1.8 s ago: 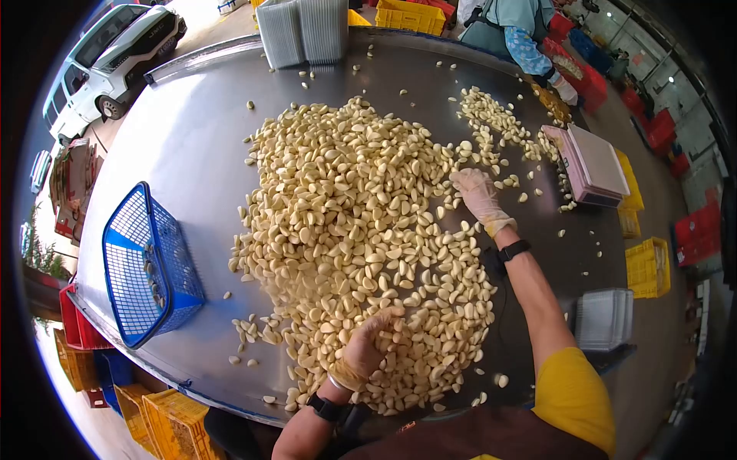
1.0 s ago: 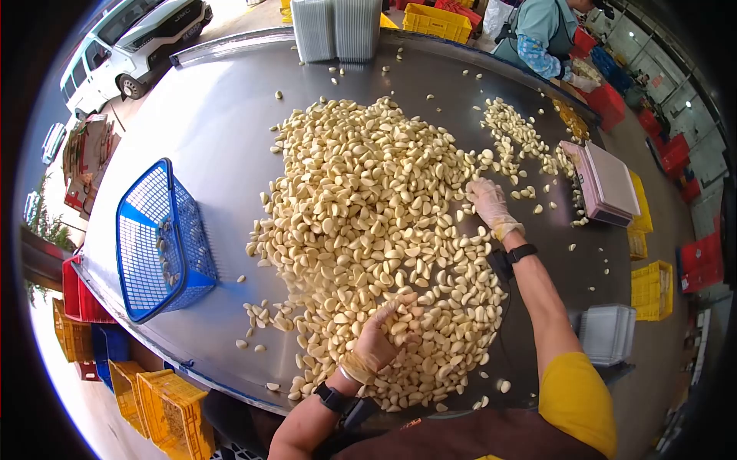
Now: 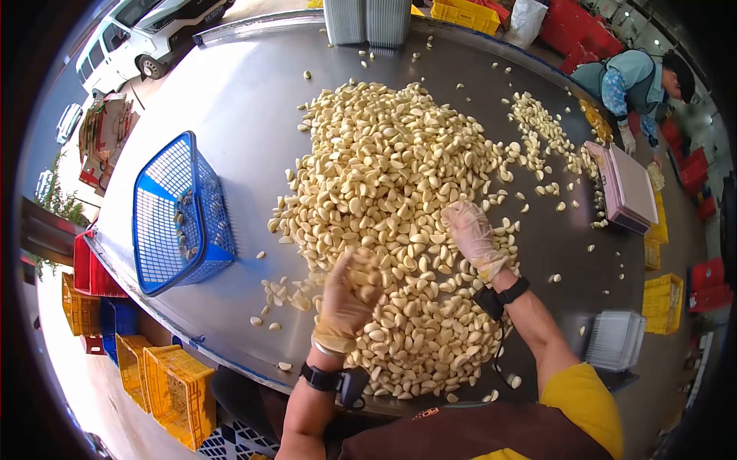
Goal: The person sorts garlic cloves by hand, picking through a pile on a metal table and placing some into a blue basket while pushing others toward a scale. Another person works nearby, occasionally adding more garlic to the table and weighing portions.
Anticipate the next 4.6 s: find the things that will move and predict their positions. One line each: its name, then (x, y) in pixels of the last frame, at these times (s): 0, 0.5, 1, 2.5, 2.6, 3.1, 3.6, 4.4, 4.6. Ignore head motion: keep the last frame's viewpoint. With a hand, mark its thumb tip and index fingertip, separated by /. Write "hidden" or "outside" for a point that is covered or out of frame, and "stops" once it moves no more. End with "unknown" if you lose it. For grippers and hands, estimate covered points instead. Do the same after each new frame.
pile of peeled garlic cloves: (386, 209) (386, 209) (386, 209) (386, 209) (386, 209) (388, 228) (389, 219) (405, 229) (402, 228)
handful of garlic cloves: (363, 276) (355, 279) (463, 324) (424, 301) (433, 300) (387, 331) (405, 356) (399, 347) (429, 352)
left hand: (347, 252)/(361, 255) (382, 290)/(373, 261) (482, 324)/(487, 311) (426, 282)/(438, 281) (430, 284)/(442, 280) (394, 320)/(403, 312) (402, 340)/(413, 331) (392, 329)/(403, 323) (425, 338)/(436, 334)
right hand: (447, 221)/(447, 215) (455, 304)/(456, 300) (480, 317)/(480, 305) (466, 221)/(467, 214) (463, 259)/(463, 247) (465, 391)/(446, 376) (428, 328)/(429, 281) (462, 367)/(451, 336) (502, 314)/(500, 285)

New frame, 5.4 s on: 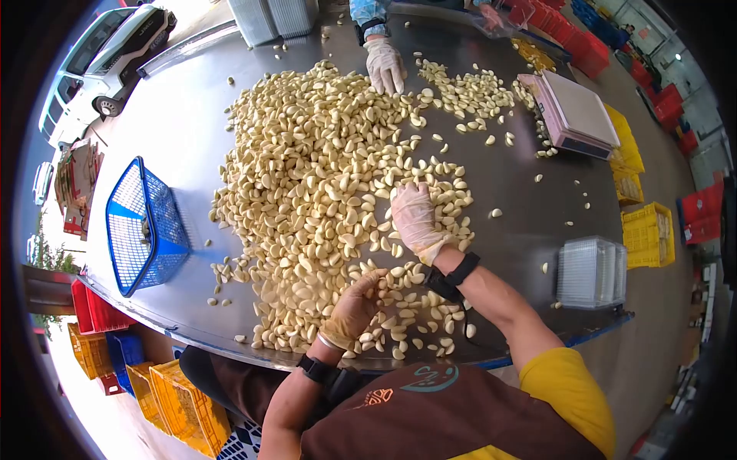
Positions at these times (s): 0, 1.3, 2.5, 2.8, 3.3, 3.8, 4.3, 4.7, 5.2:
pile of peeled garlic cloves: (322, 190) (323, 192) (309, 220) (305, 218) (305, 218) (315, 209) (314, 210) (317, 200) (317, 200)
handful of garlic cloves: (375, 292) (348, 308) (306, 334) (336, 335) (357, 334) (349, 336) (298, 359) (300, 356) (300, 349)
left hand: (374, 274)/(387, 273) (348, 293)/(359, 290) (293, 320)/(303, 312) (332, 316)/(346, 316) (346, 317)/(364, 320) (346, 319)/(358, 319) (276, 346)/(288, 340) (282, 350)/(293, 342) (284, 336)/(302, 332)
right hand: (402, 205)/(403, 201) (420, 342)/(394, 315) (434, 300)/(419, 291) (412, 291)/(405, 288) (392, 303)/(385, 296) (447, 264)/(433, 242) (418, 264)/(397, 255) (409, 280)/(409, 274) (305, 334)/(290, 325)

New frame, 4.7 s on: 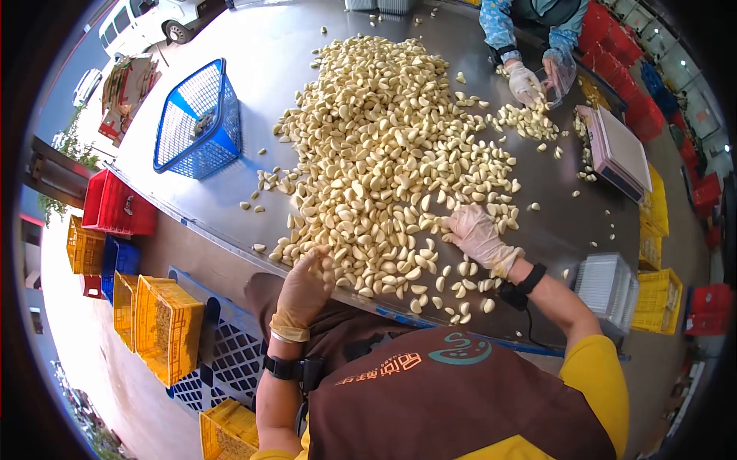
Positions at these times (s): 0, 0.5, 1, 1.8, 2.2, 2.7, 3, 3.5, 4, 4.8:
pile of peeled garlic cloves: (380, 155) (380, 155) (369, 144) (354, 125) (341, 118) (336, 121) (344, 117) (364, 119) (368, 121) (376, 124)
handful of garlic cloves: (326, 267) (330, 257) (251, 213) (291, 225) (275, 221) hidden hidden hidden hidden hidden
handful of garlic cloves: hidden hidden hidden hidden hidden hidden hidden (271, 172) (275, 186) (350, 215)
left hand: (310, 254)/(324, 251) (319, 239)/(340, 240) (250, 194)/(259, 194) (295, 221)/(310, 209) (279, 200)/(292, 203) (199, 117)/(184, 97) (267, 189)/(269, 181) (266, 184)/(269, 180) (267, 175)/(276, 176) (360, 227)/(357, 219)
right hand: (449, 234)/(451, 227) (346, 238)/(334, 224) (425, 190)/(414, 160) (343, 190)/(336, 180) (307, 189)/(298, 166) (345, 156)/(333, 126) (326, 235)/(309, 215) (361, 239)/(346, 215) (415, 165)/(408, 144) (423, 232)/(420, 224)

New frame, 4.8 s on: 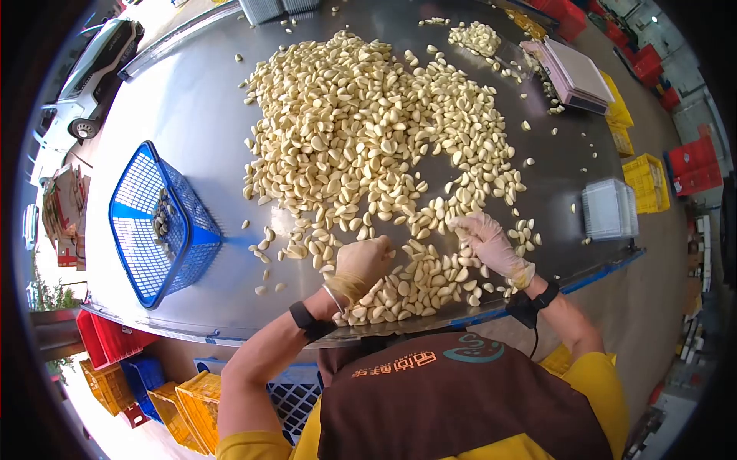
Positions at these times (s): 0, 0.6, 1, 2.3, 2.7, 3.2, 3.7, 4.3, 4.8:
pile of peeled garlic cloves: (363, 144) (363, 144) (363, 144) (336, 147) (330, 143) (349, 127) (349, 120) stops
handful of garlic cloves: (381, 252) (388, 281) (396, 280) (271, 309) (273, 305) (328, 233) (328, 222) (319, 221) (319, 222)
left hand: (397, 259)/(389, 252) (390, 263)/(406, 267) (399, 262)/(413, 267) (257, 298)/(271, 296) (253, 290)/(266, 294) (321, 214)/(336, 215) (318, 202)/(331, 197) (309, 204)/(322, 196) (311, 205)/(323, 197)
right hand: (460, 238)/(455, 232) (436, 220)/(436, 216) (443, 228)/(439, 222) (413, 221)/(391, 200) (398, 323)/(372, 324) (431, 185)/(425, 174) (362, 180)/(350, 155) (337, 166)/(327, 154) (332, 161)/(325, 151)

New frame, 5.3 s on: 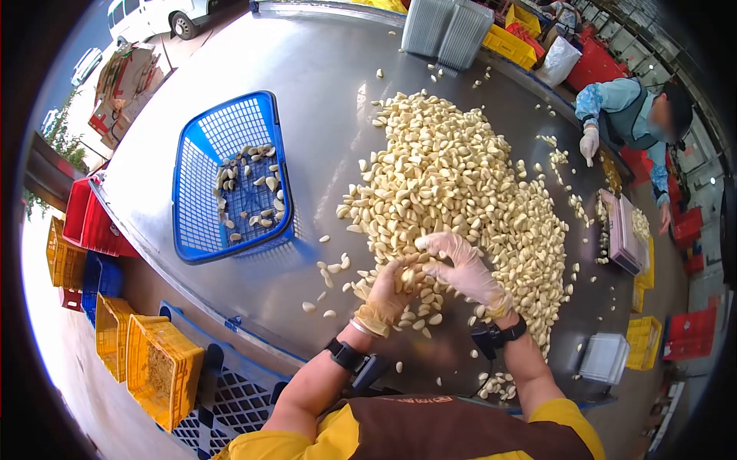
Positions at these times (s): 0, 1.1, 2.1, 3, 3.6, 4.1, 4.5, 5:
pile of peeled garlic cloves: (455, 190) (455, 190) (475, 216) (453, 212) stops
handful of garlic cloves: (409, 277) (391, 264) (426, 285) hidden hidden hidden hidden hidden
few garlic cloves: hidden hidden hidden hidden (467, 326) (467, 320) (473, 321) (414, 255)
left hand: (404, 257)/(418, 256) (381, 245)/(398, 239) (422, 265)/(431, 269) (367, 246)/(368, 228) (471, 332)/(459, 330) (468, 322)/(459, 320) (476, 322)/(465, 320) (414, 241)/(421, 248)
right hand: (429, 252)/(431, 244) (422, 301)/(419, 289) (472, 373)/(472, 343) (489, 259)/(491, 249) (471, 336)/(476, 323) (469, 334)/(472, 317) (475, 329)/(481, 314) (475, 283)/(476, 269)

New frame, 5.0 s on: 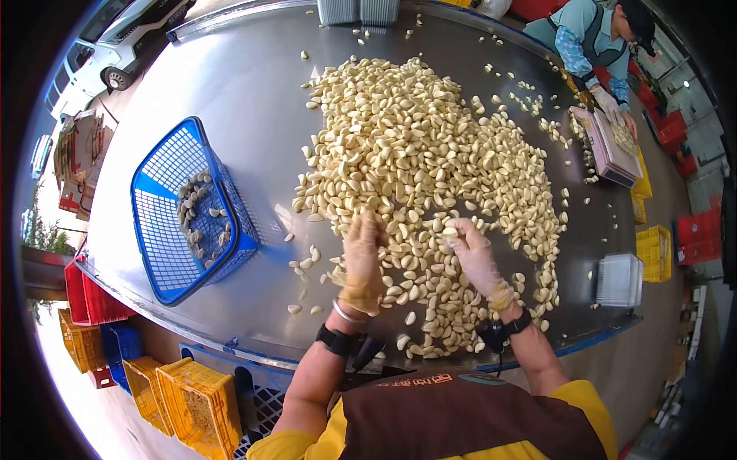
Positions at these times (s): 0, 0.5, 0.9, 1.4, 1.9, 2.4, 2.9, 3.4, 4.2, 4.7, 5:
pile of peeled garlic cloves: (420, 167) (420, 167) (420, 167) (420, 167) (420, 167) (428, 161) (421, 166) (446, 177) (470, 190) stops
few garlic cloves: (373, 229) (351, 229) (391, 240) (393, 245) (416, 257) hidden hidden hidden hidden hidden hidden
left hand: (368, 215)/(380, 219) (341, 212)/(352, 207) (380, 225)/(393, 222) (389, 233)/(395, 225) (408, 240)/(422, 241) (244, 232)/(224, 204) (340, 293)/(332, 257) (337, 314)/(332, 280) (477, 302)/(466, 281) (486, 342)/(473, 341) (507, 309)/(508, 315)
right hand: (452, 239)/(450, 224) (430, 212)/(428, 205) (418, 226)/(413, 222) (473, 284)/(465, 275) (448, 257)/(449, 229) (436, 296)/(432, 256) (495, 287)/(496, 255) (438, 351)/(413, 342) (552, 294)/(549, 290) (539, 323)/(538, 318) (520, 307)/(519, 303)

